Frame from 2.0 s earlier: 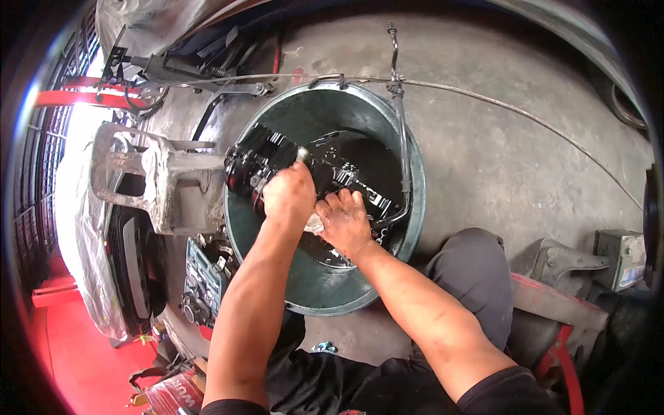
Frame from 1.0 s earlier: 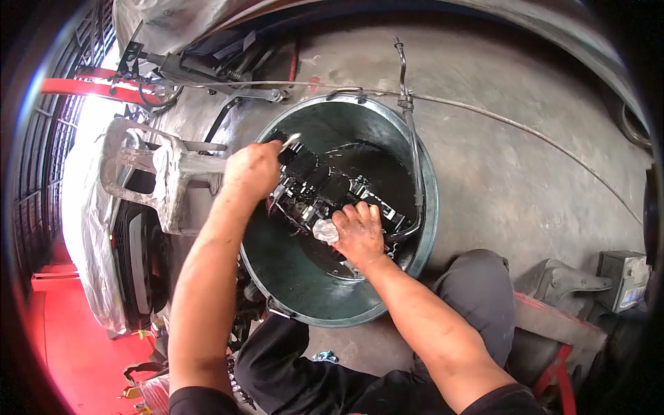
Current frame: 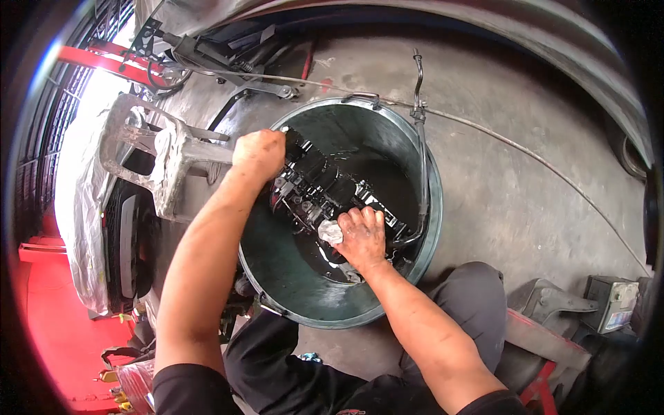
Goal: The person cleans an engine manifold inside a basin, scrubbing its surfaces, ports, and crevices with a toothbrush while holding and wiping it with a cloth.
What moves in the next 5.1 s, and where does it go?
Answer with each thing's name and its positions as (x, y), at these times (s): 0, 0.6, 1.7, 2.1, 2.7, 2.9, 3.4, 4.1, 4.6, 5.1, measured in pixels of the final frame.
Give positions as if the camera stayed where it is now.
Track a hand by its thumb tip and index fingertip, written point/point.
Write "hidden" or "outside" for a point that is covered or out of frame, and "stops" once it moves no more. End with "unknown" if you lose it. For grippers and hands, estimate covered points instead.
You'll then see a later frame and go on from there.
black engine intake manifold: (332, 195) (321, 197) (301, 214) (299, 213) (291, 225) (292, 221) (287, 224) (289, 203) (287, 205) (307, 203)
white and blue toothbrush: (282, 132) (240, 212) (276, 219) (286, 230) (274, 232) (274, 229) (271, 238) (263, 233) (246, 218) (250, 199)
small white cloth: (330, 232) (337, 225) (348, 213) (338, 223) (437, 136) (407, 145) (312, 169) (301, 135) (343, 193) (363, 223)
left hand: (276, 148)/(274, 149) (234, 237)/(230, 220) (287, 235)/(296, 237) (298, 239)/(291, 232) (281, 241)/(285, 238) (282, 238)/(285, 237) (279, 246)/(283, 246) (272, 246)/(275, 240) (257, 231)/(259, 221) (260, 213)/(264, 201)
right hand: (336, 241)/(342, 222) (339, 235)/(347, 217) (336, 231)/(350, 205) (333, 239)/(341, 213) (429, 137)/(426, 116) (393, 141)/(396, 132) (290, 157)/(298, 163) (294, 159)/(301, 153) (315, 174)/(317, 147) (341, 192)/(350, 179)

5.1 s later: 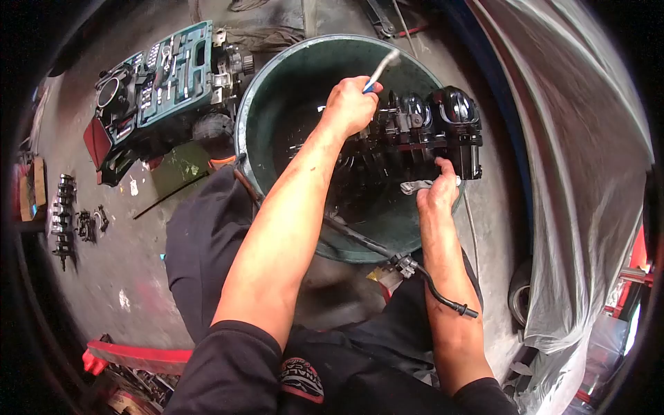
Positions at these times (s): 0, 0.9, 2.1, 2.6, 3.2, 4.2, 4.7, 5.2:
black engine intake manifold: (410, 135) (398, 131) (396, 141) (398, 135) (396, 132) (409, 119) (414, 124) (415, 118)
white and blue toothbrush: (375, 77) (312, 98) (311, 93) (308, 90) (319, 108) (295, 133) (324, 133) (337, 157)
small white cloth: (420, 186) (416, 182) (449, 237) (480, 153) (460, 126) (476, 112) (462, 98) (459, 88)
left hand: (371, 96)/(377, 91) (318, 114)/(317, 107) (320, 103)/(313, 106) (321, 98)/(315, 103) (331, 108)/(324, 104) (291, 140)/(287, 141) (327, 150)/(329, 152) (332, 171)/(327, 172)
right hand: (439, 157)/(441, 154) (433, 157)/(443, 154) (440, 210)/(453, 206) (443, 155)/(448, 145) (408, 137)/(435, 129) (432, 115)/(454, 110) (428, 112)/(450, 116) (424, 102)/(446, 105)

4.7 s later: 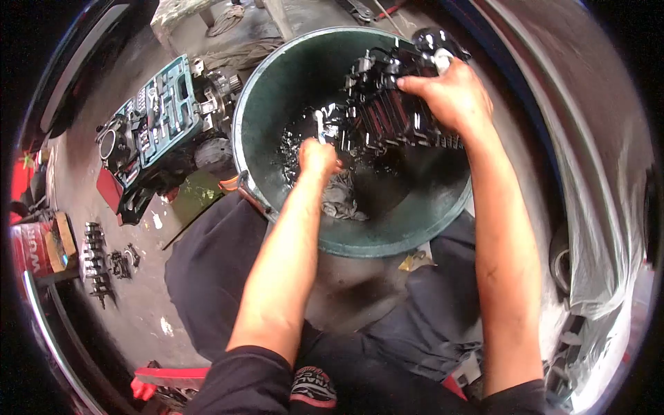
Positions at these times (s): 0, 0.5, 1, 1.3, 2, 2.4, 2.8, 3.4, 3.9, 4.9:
black engine intake manifold: (399, 102) (399, 95) (401, 95) (402, 97) (395, 91) (394, 92) (391, 91) (388, 92) (384, 90) (382, 93)
white and blue toothbrush: (321, 133) (342, 153) (339, 143) (344, 164) (352, 153) (360, 167) (358, 155) (367, 151) (375, 169) (367, 141)
small white cloth: (442, 60) (437, 52) (434, 45) (432, 40) (428, 29) stops
left hand: (327, 148)/(331, 150) (340, 168)/(336, 170) (335, 159)/(331, 162) (343, 178)/(336, 181) (348, 161)/(355, 173) (366, 177)/(370, 185) (362, 168)/(363, 176) (371, 155)/(375, 163) (377, 174)/(380, 182) (371, 147)/(372, 155)
right hand: (408, 85)/(437, 83) (402, 76)/(430, 74) (401, 67)/(427, 66) (410, 53)/(430, 53) (392, 51)/(415, 56) (393, 49)/(423, 53) stops

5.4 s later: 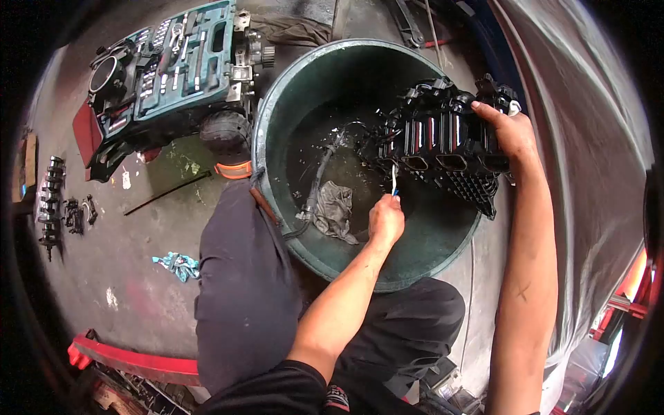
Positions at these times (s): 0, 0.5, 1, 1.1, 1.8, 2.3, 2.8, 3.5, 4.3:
white and blue toothbrush: (394, 185) (387, 171) (393, 183) (387, 180) (405, 176) (409, 187) (413, 182) (413, 196) (420, 185)
left hand: (396, 192)/(394, 200) (391, 179)/(387, 185) (393, 190)/(390, 197) (391, 187)/(387, 195) (406, 186)/(405, 197) (411, 194)/(410, 203) (414, 196)/(410, 202) (413, 210)/(408, 216) (424, 202)/(418, 205)

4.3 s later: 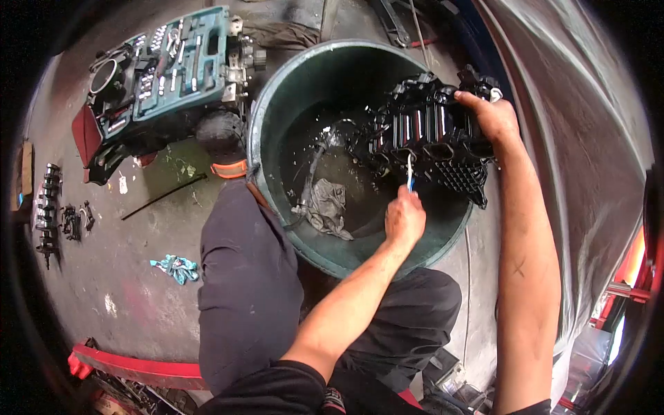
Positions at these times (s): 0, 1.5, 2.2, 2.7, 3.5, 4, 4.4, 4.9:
white and blue toothbrush: (410, 176) (395, 162) (388, 198) (398, 178) (417, 187) (435, 171) (427, 183) (387, 177)
left hand: (414, 192)/(409, 196) (397, 179)/(392, 180) (393, 216)/(388, 217) (396, 196)/(392, 191) (413, 205)/(407, 202) (440, 186)/(445, 199) (427, 200)/(418, 195) (392, 191)/(382, 193)

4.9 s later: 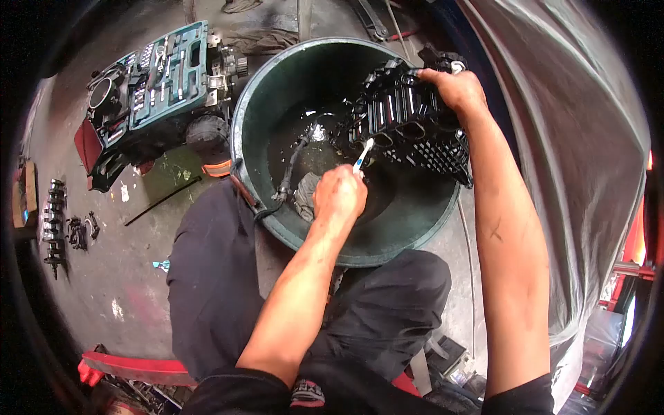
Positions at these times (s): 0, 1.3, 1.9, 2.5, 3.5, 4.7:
white and blue toothbrush: (361, 160) (398, 153) (393, 153) (403, 170) (387, 175) (419, 156)
left hand: (366, 172)/(358, 177) (395, 168)/(387, 174) (392, 173)/(382, 179) (405, 186)/(401, 197) (384, 189)/(377, 194) (418, 164)/(415, 177)

